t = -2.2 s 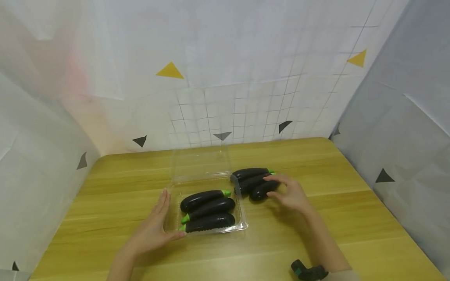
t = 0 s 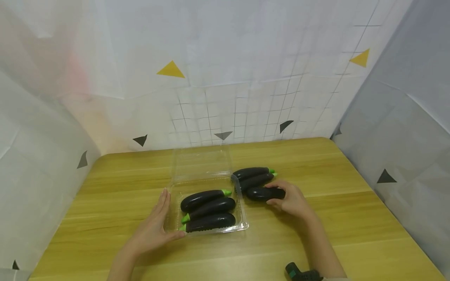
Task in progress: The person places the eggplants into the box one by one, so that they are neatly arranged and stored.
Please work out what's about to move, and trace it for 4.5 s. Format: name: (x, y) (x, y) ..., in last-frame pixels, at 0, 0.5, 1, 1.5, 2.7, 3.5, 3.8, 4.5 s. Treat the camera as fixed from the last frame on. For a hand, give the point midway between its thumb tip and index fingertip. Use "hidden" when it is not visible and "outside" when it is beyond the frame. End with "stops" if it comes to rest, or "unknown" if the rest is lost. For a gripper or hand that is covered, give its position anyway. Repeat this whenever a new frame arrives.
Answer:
dark purple eggplant: (267, 194) (266, 192) (260, 187) (243, 188) (215, 187) (205, 187) stops
right hand: (271, 195) (270, 194) (264, 188) (248, 189) (219, 188) (211, 187) (210, 189) (213, 185)

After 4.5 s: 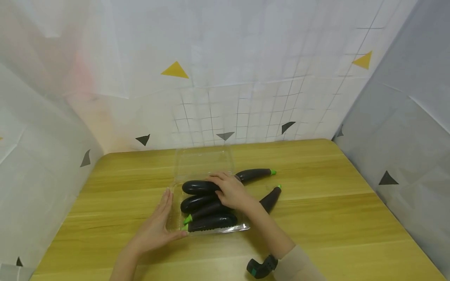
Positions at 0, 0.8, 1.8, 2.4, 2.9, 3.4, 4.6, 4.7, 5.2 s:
right hand: (215, 185) (230, 185) (251, 186) (260, 187) (268, 188) (272, 189) (271, 204) (272, 205) (277, 208)

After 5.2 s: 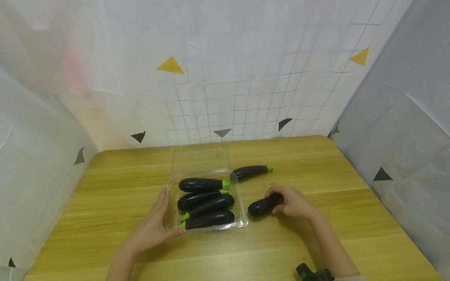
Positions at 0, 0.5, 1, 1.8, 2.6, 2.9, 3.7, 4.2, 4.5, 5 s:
dark purple eggplant: (266, 205) (269, 193) (258, 186) (240, 184) (226, 186) (219, 187) (203, 193) (202, 196) stops
right hand: (274, 205) (274, 194) (265, 187) (247, 186) (232, 187) (225, 189) (210, 194) stops

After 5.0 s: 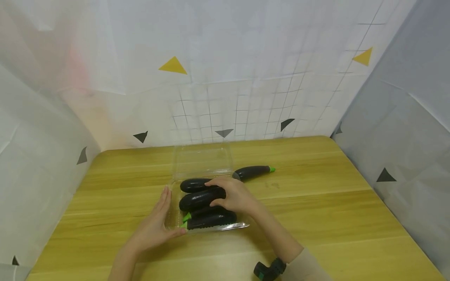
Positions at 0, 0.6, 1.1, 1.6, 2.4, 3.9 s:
right hand: (213, 195) (223, 192) (233, 187) (238, 186) (247, 182) (258, 174)

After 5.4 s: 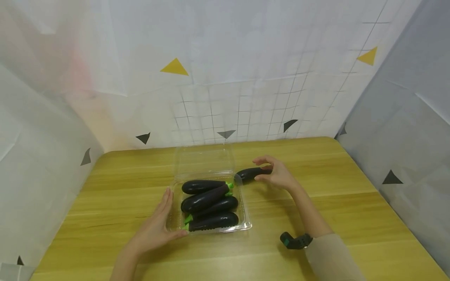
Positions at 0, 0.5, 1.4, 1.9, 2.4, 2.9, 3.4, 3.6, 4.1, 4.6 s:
dark purple eggplant: (253, 173) (253, 173) (253, 175) (255, 180) (261, 172) (259, 170) (255, 170) (253, 170) (246, 174) (234, 181)
right hand: (260, 171) (258, 171) (258, 175) (261, 180) (268, 175) (266, 171) (262, 173) (260, 173) (253, 176) (240, 183)

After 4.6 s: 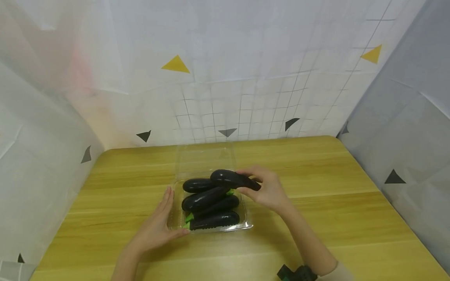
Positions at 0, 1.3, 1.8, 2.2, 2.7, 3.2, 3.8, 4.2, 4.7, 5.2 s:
dark purple eggplant: (236, 180) (206, 210) (207, 216) (207, 217) (208, 219) (209, 221) stops
right hand: (241, 182) (212, 210) (212, 216) (212, 218) (214, 216) (219, 211) (228, 198) (230, 193) (237, 186) (239, 179)

